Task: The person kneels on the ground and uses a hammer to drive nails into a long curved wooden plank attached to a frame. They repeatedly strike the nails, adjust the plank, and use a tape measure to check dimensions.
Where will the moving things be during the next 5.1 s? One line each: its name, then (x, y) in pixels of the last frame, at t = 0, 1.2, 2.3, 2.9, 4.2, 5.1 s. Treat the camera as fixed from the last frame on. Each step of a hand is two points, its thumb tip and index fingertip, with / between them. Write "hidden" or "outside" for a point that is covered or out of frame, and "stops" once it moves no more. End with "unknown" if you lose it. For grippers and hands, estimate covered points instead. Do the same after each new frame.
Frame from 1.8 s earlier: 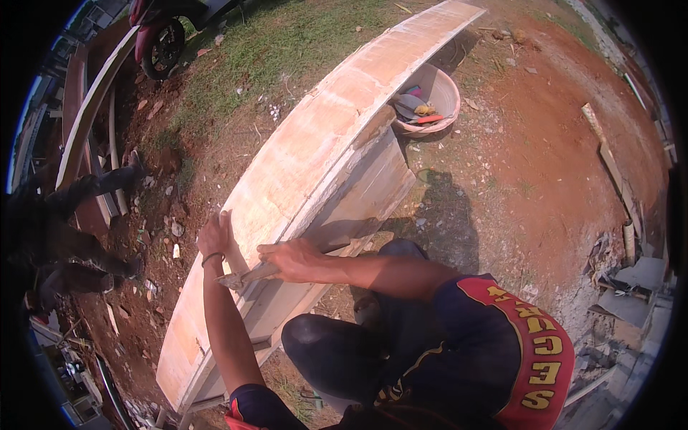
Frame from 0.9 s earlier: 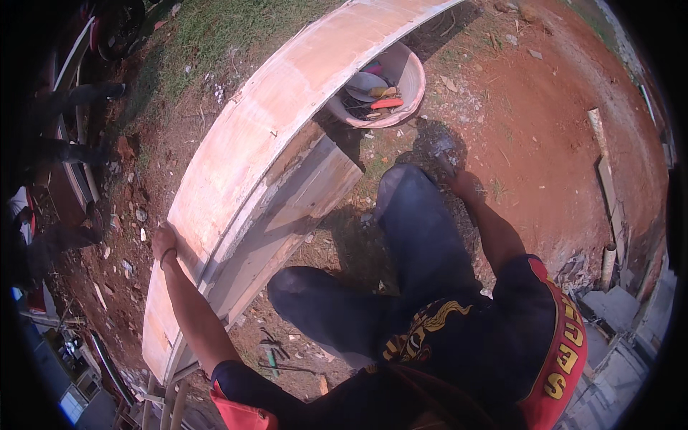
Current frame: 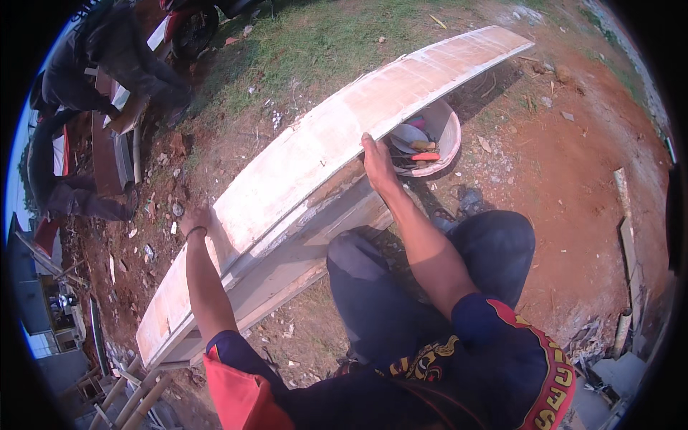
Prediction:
hatchet with wooden handle: (471, 201) (471, 201) (471, 201) (398, 124) (488, 216) (486, 211)
long plywood plank: (312, 156) (306, 137) (290, 172) (294, 161) (295, 157) (299, 152)
left hand: (206, 198)/(201, 210) (241, 152)/(228, 168) (249, 154)/(244, 170) (252, 151)/(246, 166) (248, 151)/(240, 165) (244, 151)/(235, 165)
right hand: (364, 134)/(358, 140) (349, 135)/(349, 145) (478, 252)/(484, 241) (432, 163)/(422, 133) (489, 241)/(488, 240) (353, 141)/(358, 162)

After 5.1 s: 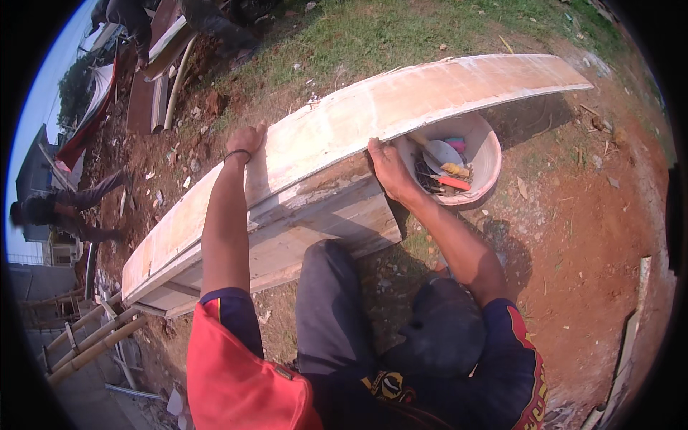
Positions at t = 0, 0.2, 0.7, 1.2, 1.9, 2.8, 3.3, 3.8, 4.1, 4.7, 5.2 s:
long plywood plank: (317, 138) (316, 140) (311, 149) (304, 160) (236, 186) (210, 210) (241, 183) (277, 163) (282, 156) (286, 149) (283, 147)
small metal nail: hidden hidden hidden hidden hidden hidden hidden (279, 235) (260, 199) (334, 146) (337, 145)
left hand: (265, 123)/(254, 135) (264, 124)/(254, 136) (266, 127)/(256, 140) (267, 140)/(261, 152) (311, 259)/(313, 254) (331, 412)/(329, 413) (283, 336)/(282, 334) (293, 227)/(298, 227) (292, 190)/(291, 191) (352, 145)/(350, 148) (354, 147)/(353, 153)
right hand: (373, 139)/(375, 164) (374, 140)/(381, 166) (376, 141)/(381, 167) (379, 143)/(373, 149) (393, 143)/(388, 151) (396, 132)/(389, 134) (387, 138)/(381, 146) (376, 140)/(369, 146) (376, 141)/(371, 147) (377, 141)/(367, 150) (383, 148)/(376, 156)

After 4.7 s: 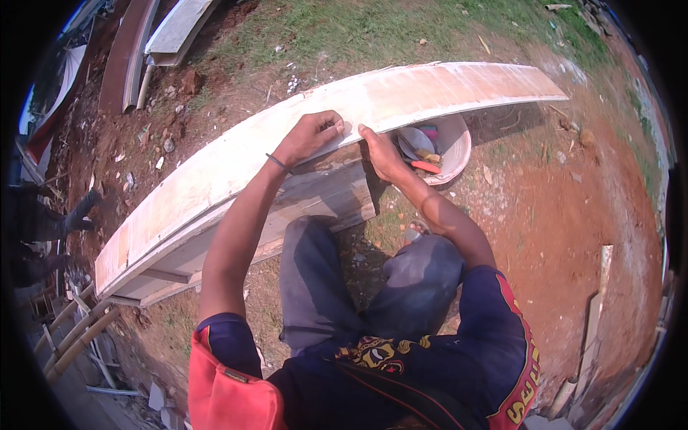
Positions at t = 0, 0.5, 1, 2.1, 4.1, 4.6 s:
hatchet with wooden handle: hidden hidden hidden (373, 107) (369, 69) (350, 121)
long plywood plank: (292, 129) (293, 127) (282, 129) (282, 129) (306, 141) (309, 135)
left hand: (342, 129)/(339, 131) (344, 130)/(342, 136) (346, 132)/(344, 137) (347, 132)/(344, 138) (281, 106)/(272, 120) (279, 101)/(272, 114)
right hand: (362, 126)/(351, 134) (369, 132)/(360, 140) (448, 240)/(452, 247) (410, 141)/(399, 108) (399, 117)/(390, 74) (386, 131)/(373, 101)

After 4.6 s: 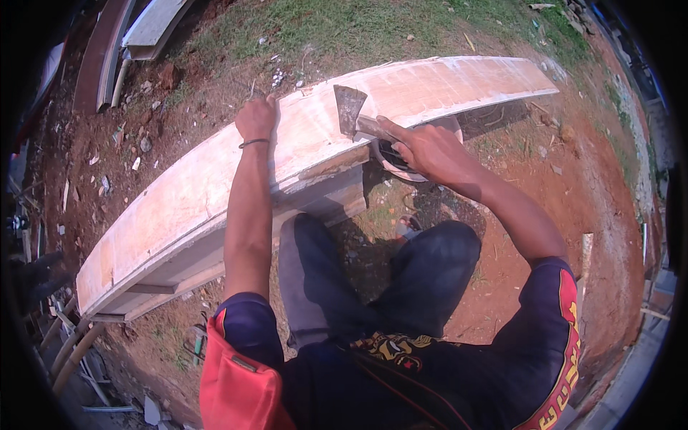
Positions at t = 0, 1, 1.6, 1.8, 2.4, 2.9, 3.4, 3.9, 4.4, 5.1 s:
hatchet with wooden handle: (363, 120) (376, 105) (365, 121) (370, 135) (332, 58) (272, 82) (276, 77) (278, 78) (273, 84) (288, 77)
long plywood plank: (301, 131) (300, 132) (303, 131) (305, 129) (274, 145) (237, 148) stops
left hand: (272, 95)/(262, 109) (273, 94)/(263, 108) (274, 94)/(264, 108) (276, 94)/(266, 109) (277, 93)/(270, 108) (241, 103)/(256, 118) (281, 290)/(286, 290) (261, 306)/(266, 304) (254, 312)/(253, 305) (143, 290)/(151, 290)
right hand: (401, 133)/(387, 102) (414, 143)/(403, 107) (404, 150)/(391, 115) (406, 158)/(391, 123) (344, 98)/(355, 86) (284, 98)/(290, 84) (292, 94)/(297, 79) (294, 94)/(300, 81) (287, 99)/(294, 84) (301, 93)/(306, 77)

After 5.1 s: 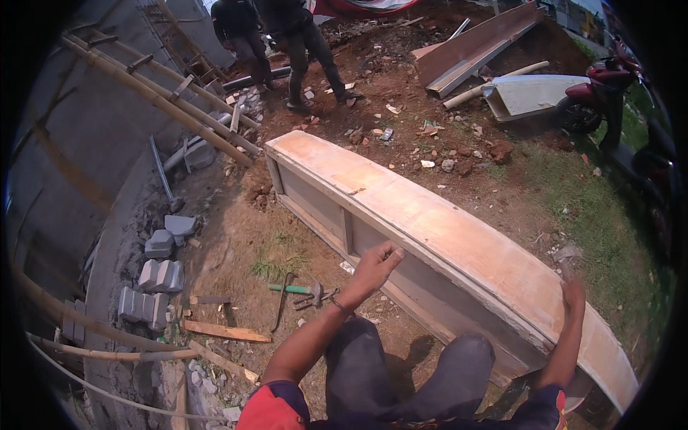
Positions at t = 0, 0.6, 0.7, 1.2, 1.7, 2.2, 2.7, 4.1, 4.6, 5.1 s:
hatchet with wooden handle: (568, 264) (566, 256) (542, 234) (459, 192) (459, 193) (457, 194) (452, 195) (456, 194) (453, 196) (456, 200)
left hand: (402, 252)/(401, 258) (404, 205)/(406, 204) (405, 204)/(407, 203) (407, 202)/(407, 202) (392, 232)/(396, 212) (389, 233)/(401, 211) (386, 231)/(398, 213) (366, 292)/(365, 296) (368, 282)/(370, 288) (382, 211)/(390, 229)
right hand: (563, 283)/(572, 277) (562, 282)/(571, 280) (541, 261)/(551, 259) (460, 211)/(473, 209) (458, 208)/(471, 207) (455, 207)/(466, 210) (452, 204)/(463, 207) (455, 206)/(467, 206) stops

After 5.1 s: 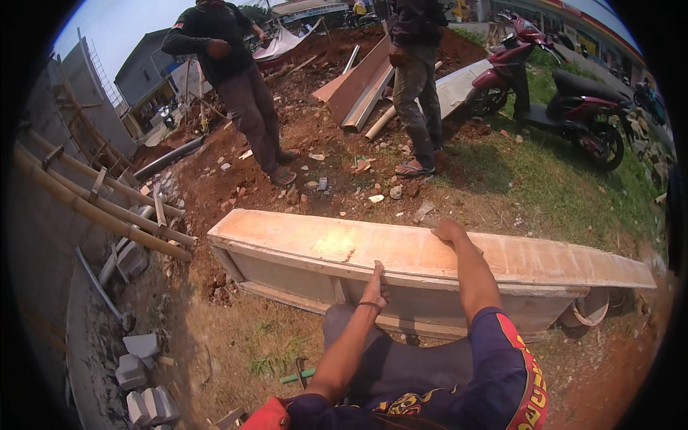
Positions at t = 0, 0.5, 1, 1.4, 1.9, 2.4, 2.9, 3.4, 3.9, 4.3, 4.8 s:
hatchet with wooden handle: (432, 221) (431, 225) (431, 222) (439, 229) (520, 277) (498, 367) (495, 377) stops
pale pink tool bucket: (586, 307) (586, 307) (586, 307) (586, 307) (586, 307) (586, 307) (589, 308) (561, 360) stops
pink tape measure: hidden hidden hidden hidden hidden (593, 296) (593, 296) hidden hidden hidden (574, 365)
left hand: (376, 261)/(387, 274) (381, 264)/(390, 273) (386, 263)/(391, 274) (387, 262)/(390, 275) (379, 262)/(379, 268) (363, 257)/(366, 279) (354, 256)/(360, 275) (351, 254)/(355, 269) (363, 256)/(365, 276) (358, 253)/(361, 276) (363, 258)/(368, 277)
right hand: (433, 231)/(442, 227) (432, 236)/(441, 228) (433, 234)/(442, 230) (440, 235)/(448, 228) (518, 295)/(526, 290) (511, 367)/(522, 365) (566, 323)/(568, 321) (556, 368)/(555, 370) (553, 376)/(552, 377) (555, 374)/(554, 375) (571, 373)/(575, 371)

